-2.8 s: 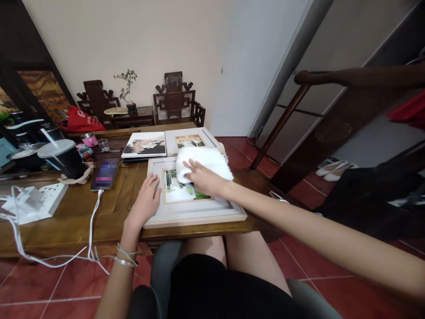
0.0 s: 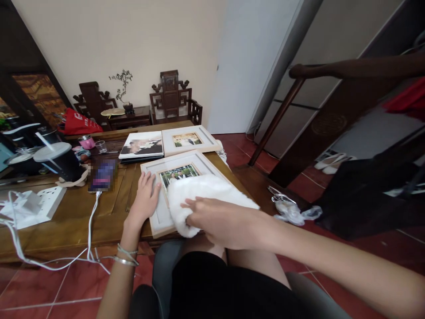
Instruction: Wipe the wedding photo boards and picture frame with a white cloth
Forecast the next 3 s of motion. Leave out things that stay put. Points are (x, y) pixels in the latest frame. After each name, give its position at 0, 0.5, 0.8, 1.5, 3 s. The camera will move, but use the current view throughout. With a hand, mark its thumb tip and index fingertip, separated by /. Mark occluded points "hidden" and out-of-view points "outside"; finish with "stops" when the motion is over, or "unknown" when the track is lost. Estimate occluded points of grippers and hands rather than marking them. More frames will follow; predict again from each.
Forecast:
white fluffy cloth: (205, 200) (213, 196) (217, 195) hidden (246, 189)
right hand: (203, 225)/(201, 232) (216, 219)/(212, 228) (218, 217)/(213, 226) unknown

